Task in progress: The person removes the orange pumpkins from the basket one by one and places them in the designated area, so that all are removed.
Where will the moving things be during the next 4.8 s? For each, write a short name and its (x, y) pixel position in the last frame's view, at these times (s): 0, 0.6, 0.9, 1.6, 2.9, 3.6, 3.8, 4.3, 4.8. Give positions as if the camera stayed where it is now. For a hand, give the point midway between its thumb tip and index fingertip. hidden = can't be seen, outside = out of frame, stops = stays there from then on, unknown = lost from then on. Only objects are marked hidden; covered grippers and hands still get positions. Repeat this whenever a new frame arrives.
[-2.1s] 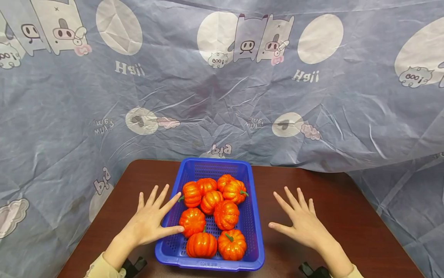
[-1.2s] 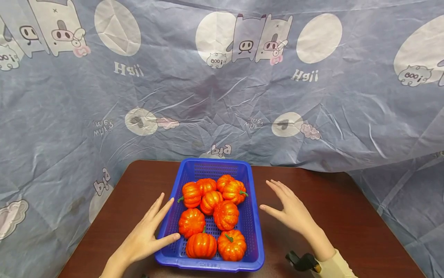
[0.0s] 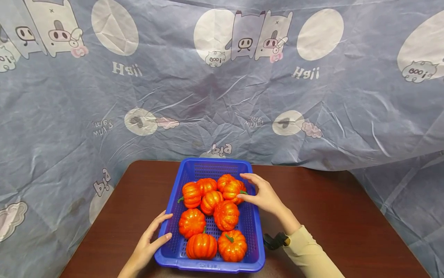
small orange pumpkin: (234, 192) (234, 190) (234, 190) (233, 189) (264, 173) (268, 181) (267, 183) (267, 186) (266, 187)
right hand: (244, 186) (239, 189) (237, 190) (237, 189) (270, 167) (273, 175) (272, 177) (271, 180) (270, 181)

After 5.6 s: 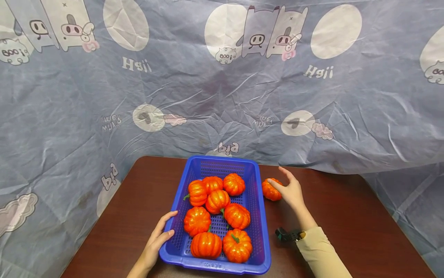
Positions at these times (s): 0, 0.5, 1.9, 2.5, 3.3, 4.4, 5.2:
right hand: (280, 174) (272, 170) (240, 202) (235, 207) (235, 214) (237, 215) (243, 205)

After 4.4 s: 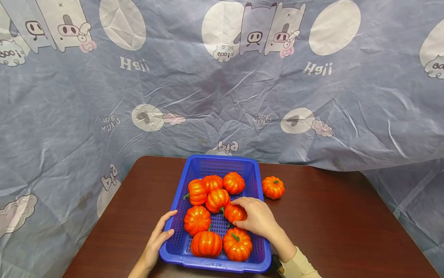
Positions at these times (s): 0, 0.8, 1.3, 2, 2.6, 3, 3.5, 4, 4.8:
small orange pumpkin: (236, 212) (235, 207) (244, 198) (275, 183) (296, 181) (301, 185) (299, 191) stops
right hand: (237, 214) (243, 204) (258, 194) (292, 181) (314, 181) (319, 184) (315, 189) (316, 193) (312, 189)

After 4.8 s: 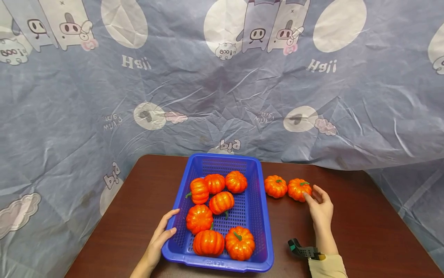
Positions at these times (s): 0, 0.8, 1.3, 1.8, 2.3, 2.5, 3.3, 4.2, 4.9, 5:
small orange pumpkin: (222, 203) (222, 203) (222, 203) (222, 203) (222, 203) (222, 203) (223, 200) (223, 195) (233, 177) (236, 176)
right hand: (315, 189) (285, 166) (256, 169) (237, 179) (231, 189) (229, 192) (231, 200) (232, 192) (245, 174) (250, 172)

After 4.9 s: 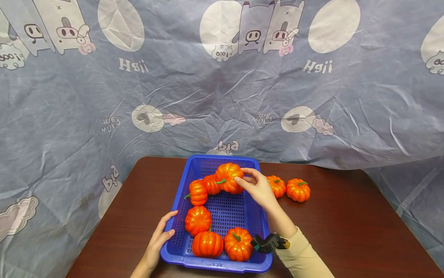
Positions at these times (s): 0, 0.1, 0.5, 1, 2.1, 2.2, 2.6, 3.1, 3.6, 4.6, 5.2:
small orange pumpkin: (230, 178) (233, 177) (250, 171) (270, 171) (315, 176) (318, 178) (325, 182) (325, 190) (322, 193) stops
right hand: (243, 174) (247, 172) (265, 169) (286, 169) (333, 178) (336, 180) (343, 184) (343, 192) (339, 194) (331, 176) (305, 157)

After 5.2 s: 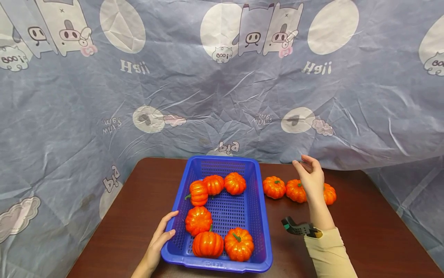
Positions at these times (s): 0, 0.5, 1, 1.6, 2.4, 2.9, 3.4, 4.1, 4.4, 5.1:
small orange pumpkin: (235, 184) (235, 184) (235, 184) (235, 184) (234, 184) (230, 182) (229, 182) (230, 181) (231, 181) (231, 175)
right hand: (304, 158) (273, 155) (251, 160) (239, 169) (236, 177) (235, 183) (236, 183) (237, 179) (236, 180) (240, 172)

